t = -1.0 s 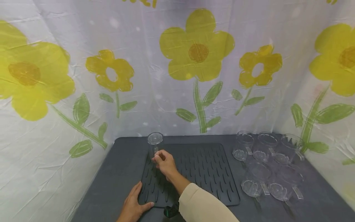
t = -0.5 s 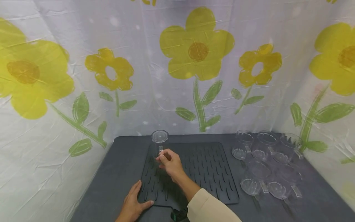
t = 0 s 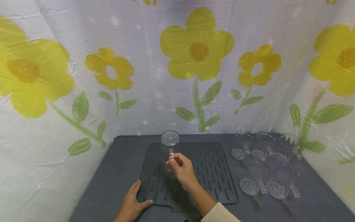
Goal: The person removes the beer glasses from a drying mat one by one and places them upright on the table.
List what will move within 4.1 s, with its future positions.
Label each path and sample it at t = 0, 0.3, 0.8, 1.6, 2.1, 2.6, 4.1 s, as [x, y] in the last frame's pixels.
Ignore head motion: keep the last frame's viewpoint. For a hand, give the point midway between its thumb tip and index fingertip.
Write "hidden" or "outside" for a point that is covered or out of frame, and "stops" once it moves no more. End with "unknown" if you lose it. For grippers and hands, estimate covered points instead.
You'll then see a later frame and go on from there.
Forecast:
clear beer mug with handle: [170, 146] [176, 150] [186, 155] [204, 152] [206, 154] [207, 156] [199, 165]
right hand: [166, 159] [172, 164] [183, 171] [197, 170] [197, 175] [196, 179] [192, 184]

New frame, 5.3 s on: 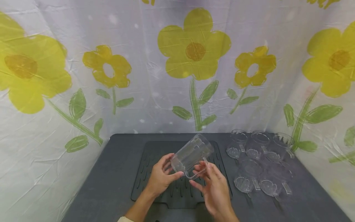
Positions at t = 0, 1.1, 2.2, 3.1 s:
clear beer mug with handle: [192, 155] [188, 157] [205, 146] hidden
left hand: [175, 162] [179, 166] [152, 170] unknown
right hand: [200, 162] [183, 172] [206, 163] unknown

